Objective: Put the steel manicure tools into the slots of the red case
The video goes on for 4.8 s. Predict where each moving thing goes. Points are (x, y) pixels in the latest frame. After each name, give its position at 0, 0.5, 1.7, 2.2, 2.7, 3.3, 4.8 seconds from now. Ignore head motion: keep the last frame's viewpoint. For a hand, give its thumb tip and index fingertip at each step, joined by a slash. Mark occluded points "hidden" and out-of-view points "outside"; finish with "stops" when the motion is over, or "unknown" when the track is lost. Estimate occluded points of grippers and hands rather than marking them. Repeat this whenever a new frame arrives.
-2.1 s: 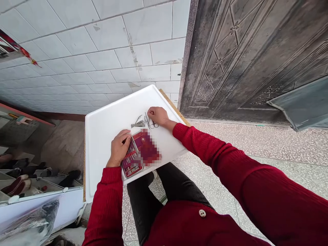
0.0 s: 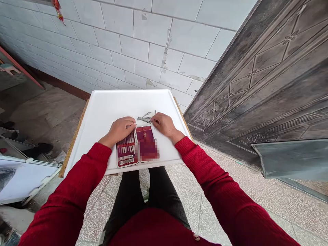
flat steel tweezers: (155, 122) (154, 123) (152, 131) (151, 134) (147, 125) (146, 127) (151, 136)
left hand: (136, 124)/(135, 130) (137, 124)/(136, 131) (137, 125)/(136, 130) (137, 125)/(136, 130) (147, 129)/(147, 131) (141, 124)/(142, 128) (138, 126)/(138, 131)
right hand: (155, 121)/(151, 123) (151, 119)/(153, 118) (149, 126)/(152, 123) (147, 127)/(151, 124) (148, 120)/(154, 119) (149, 118)/(151, 125) (146, 132)/(149, 130)

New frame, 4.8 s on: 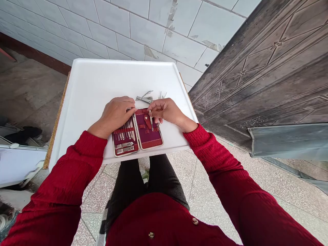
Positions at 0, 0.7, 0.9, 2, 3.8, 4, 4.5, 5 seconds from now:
left hand: (135, 108)/(135, 114) (138, 109)/(136, 113) (137, 108)/(135, 113) (136, 107)/(135, 112) (136, 107)/(134, 113) (136, 107)/(134, 114) (148, 116)/(148, 122) (147, 113)/(148, 118)

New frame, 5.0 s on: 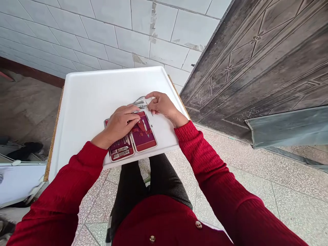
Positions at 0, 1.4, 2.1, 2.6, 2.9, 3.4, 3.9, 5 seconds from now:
thin steel manicure pick: (146, 107) (145, 125) (146, 128) hidden hidden hidden hidden hidden
left hand: (138, 118)/(140, 123) (125, 114)/(127, 118) (125, 114)/(126, 118) (124, 114)/(126, 118) (124, 114)/(126, 118) (123, 114)/(126, 119) (123, 114)/(126, 119) (123, 114)/(124, 121)
right hand: (146, 109)/(146, 103) (144, 118)/(142, 119) (144, 120)/(143, 123) (159, 98)/(156, 100) (161, 100)/(158, 102) (153, 104)/(156, 107) (153, 105)/(154, 108) (144, 98)/(141, 96)

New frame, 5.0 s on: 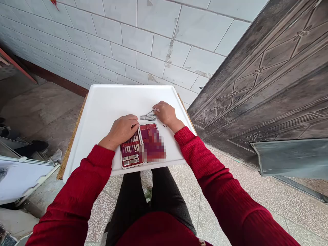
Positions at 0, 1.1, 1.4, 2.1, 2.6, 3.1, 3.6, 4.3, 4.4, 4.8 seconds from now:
steel cuticle nippers: (150, 113) (148, 113) (147, 116) (142, 116) (138, 117) (142, 120) (153, 115) (149, 118) (149, 118) (150, 125)
left hand: (138, 123)/(137, 129) (142, 119)/(142, 117) (145, 120)/(144, 123) (142, 115)/(143, 118) (141, 112)/(140, 114) (144, 116)/(143, 119) (148, 126)/(146, 129) (154, 130)/(153, 133) stops
right hand: (157, 111)/(153, 109) (148, 111)/(150, 112) (145, 116)/(147, 115) (146, 118)/(146, 117) (144, 115)/(145, 117) (144, 112)/(148, 116) (152, 105)/(158, 110) (148, 112)/(154, 114) (147, 116)/(152, 116) (148, 125)/(152, 121)

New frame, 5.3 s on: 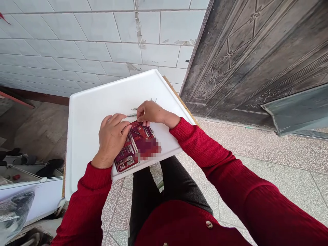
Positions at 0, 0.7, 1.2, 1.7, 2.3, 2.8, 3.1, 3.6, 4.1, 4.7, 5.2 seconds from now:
pointed steel manicure tool: (135, 109) (135, 109) (135, 109) (134, 112) (133, 113) (131, 114) (132, 114) (130, 116) (126, 125) (124, 128) (124, 129)
right hand: (137, 123)/(140, 123) (143, 111)/(143, 114) (142, 107)/(142, 109) (141, 109)/(142, 111) (141, 108)/(142, 110) (141, 107)/(142, 110) (140, 110)/(141, 110) (140, 113)/(141, 112) (145, 123)/(144, 124) (141, 125)/(139, 123) (140, 122)/(140, 125)

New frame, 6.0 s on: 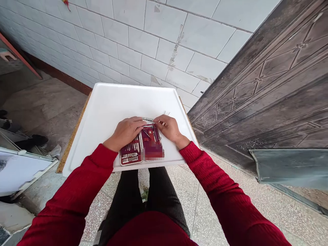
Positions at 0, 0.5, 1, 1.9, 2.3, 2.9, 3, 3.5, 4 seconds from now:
slim steel nail file: hidden (168, 114) (168, 114) (167, 115) (161, 125) (158, 132) (158, 133) stops
right hand: (157, 122)/(153, 122) (172, 113)/(168, 112) (168, 112)/(170, 117) (171, 115)/(169, 116) (159, 117)/(159, 117) (153, 123)/(153, 122) (152, 125)/(153, 123) (154, 128)/(157, 127) (156, 128)/(158, 128)

